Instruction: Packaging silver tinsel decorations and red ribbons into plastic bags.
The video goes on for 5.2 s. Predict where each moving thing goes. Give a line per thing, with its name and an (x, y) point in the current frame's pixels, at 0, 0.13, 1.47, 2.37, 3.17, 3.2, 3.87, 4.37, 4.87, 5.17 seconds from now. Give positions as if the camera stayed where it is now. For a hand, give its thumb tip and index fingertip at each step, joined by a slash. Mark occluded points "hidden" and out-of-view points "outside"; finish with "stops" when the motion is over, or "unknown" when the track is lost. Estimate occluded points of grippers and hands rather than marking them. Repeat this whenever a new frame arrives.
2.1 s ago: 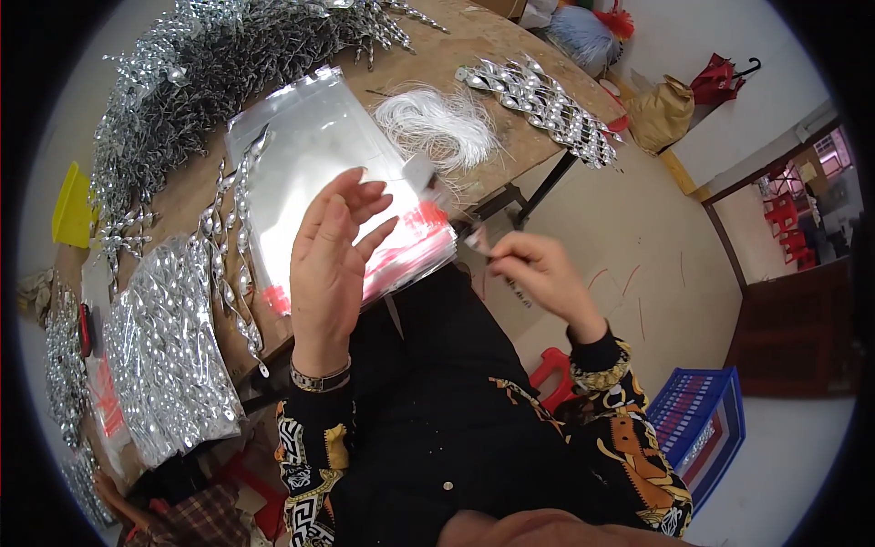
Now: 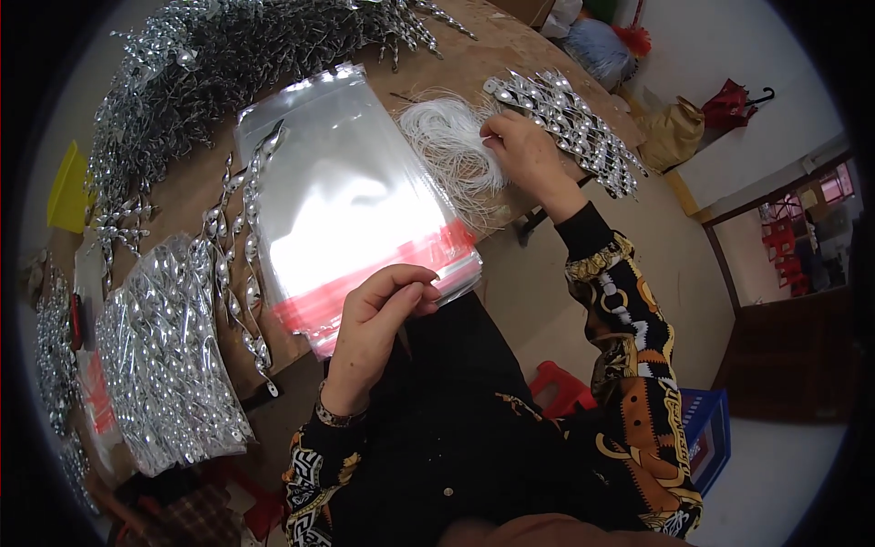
silver spiral ornament: (252, 260) (252, 260) (252, 260) (252, 260) (252, 260) (252, 260) (252, 260) (249, 254) (247, 247) (237, 221)
thin white string: hidden hidden (498, 157) (499, 197) (441, 267) (439, 267) (428, 281) (434, 290) (432, 299) (436, 304)
left hand: (413, 286)/(431, 276) (413, 287)/(431, 275) (411, 285)/(427, 272) (432, 267)/(449, 252) (413, 250)/(423, 249) (412, 250)/(422, 249) (413, 276)/(421, 269) (261, 268)/(255, 245) (247, 270)/(240, 242) (249, 270)/(233, 231)
right hand: (491, 140)/(491, 134) (484, 138)/(484, 132) (502, 139)/(500, 147) (517, 174)/(513, 179) (462, 271)/(463, 268) (462, 271)/(463, 268) (437, 283)/(435, 283) (441, 283)/(441, 283) (439, 292)/(439, 294) (445, 297)/(445, 298)

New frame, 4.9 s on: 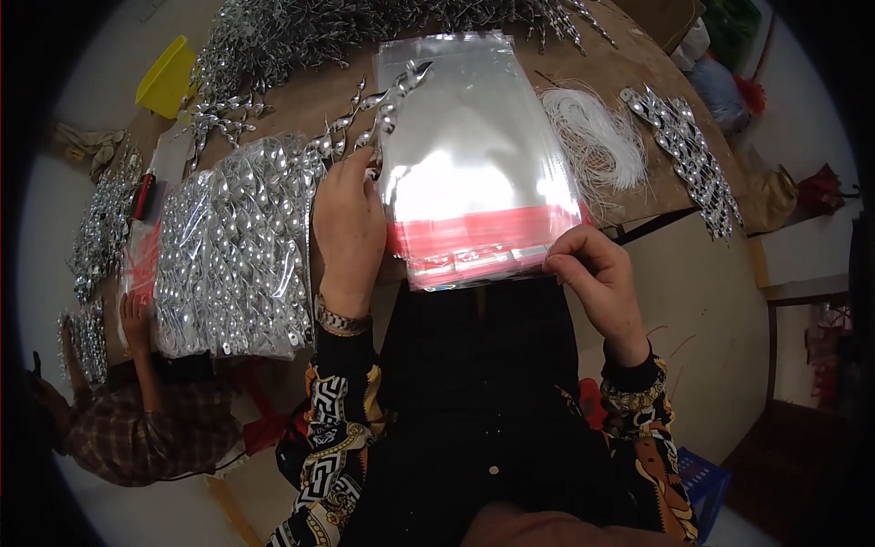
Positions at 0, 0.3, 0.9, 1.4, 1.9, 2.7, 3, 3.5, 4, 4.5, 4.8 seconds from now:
silver spiral ornament: (372, 161) (384, 128) (405, 162) (458, 274) (544, 322) (554, 234) (550, 240) (554, 246) (555, 252) (554, 253) (558, 259)
thin white string: (547, 264) (549, 269) (537, 278) (605, 237) (618, 260) (588, 261) (580, 264) stops
left hand: (367, 182)/(370, 153) (387, 174)/(380, 135) (468, 195)/(450, 167) (517, 262)/(525, 240) (566, 306)/(584, 268) (551, 250)/(555, 227) (551, 254)/(552, 229) (555, 260)/(556, 238) (555, 264)/(559, 242) (556, 266)/(560, 242) (561, 273)/(566, 247)
right hand: (555, 260)/(554, 262) (560, 265)/(560, 266) (545, 297)/(543, 296) (635, 236)/(629, 237) (635, 269)/(639, 271) (605, 257)/(604, 260) (597, 257)/(595, 261) stops

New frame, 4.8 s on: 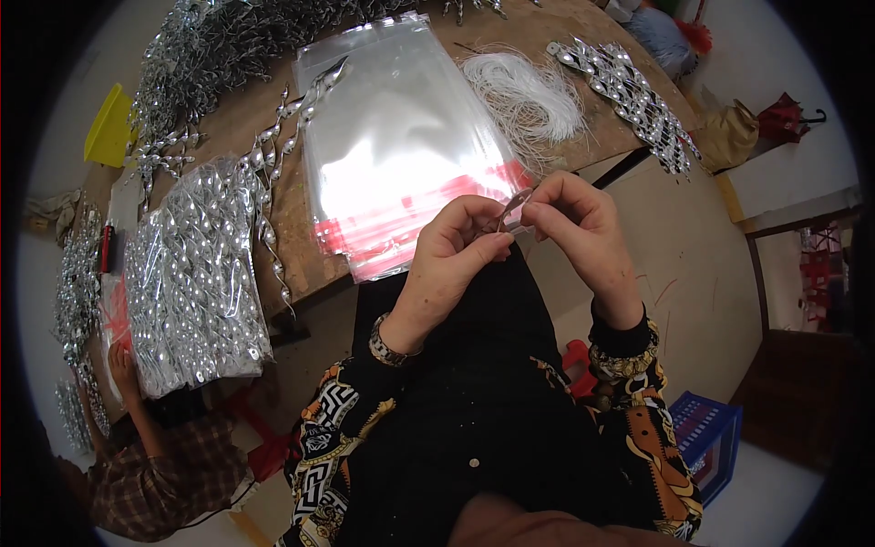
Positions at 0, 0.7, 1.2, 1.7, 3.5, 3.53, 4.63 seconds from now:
silver spiral ornament: (498, 223) (507, 237) (500, 243) (499, 250) (438, 269) (435, 269) (432, 278)
thin white string: (520, 223) (525, 224) (512, 237) (504, 243) (487, 243) (483, 242) (473, 218)
left hand: (502, 236)/(503, 209) (510, 250)/(514, 225) (493, 235)/(506, 224) (489, 241)/(496, 237) (390, 178)/(405, 183) (393, 178)/(408, 184) (457, 216)/(464, 197)
right hand: (530, 209)/(532, 213) (540, 219)/(535, 213) (529, 235)/(525, 232) (518, 243)/(514, 239) (558, 234)/(556, 229) (553, 229)/(552, 225) (494, 203)/(489, 205)

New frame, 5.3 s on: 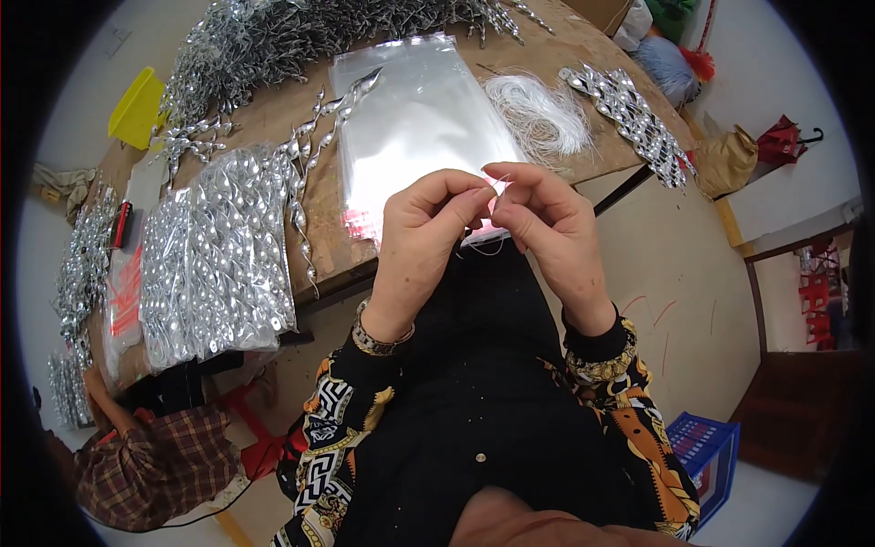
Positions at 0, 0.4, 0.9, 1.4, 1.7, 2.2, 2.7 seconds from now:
thin white string: (491, 223) (488, 226) (486, 229) (484, 233) (484, 236) (511, 203) (520, 193)
left hand: (481, 191)/(491, 193) (480, 195)/(489, 196) (483, 201)/(491, 199) (482, 199)/(489, 201) (482, 205)/(490, 206) (493, 207)/(502, 204) (504, 206)/(515, 204)
right hand: (498, 211)/(488, 169) (493, 219)/(482, 172) (490, 221)/(479, 180) (500, 214)/(489, 169) (526, 191)/(508, 160) (531, 190)/(531, 184) (539, 181)/(538, 190)

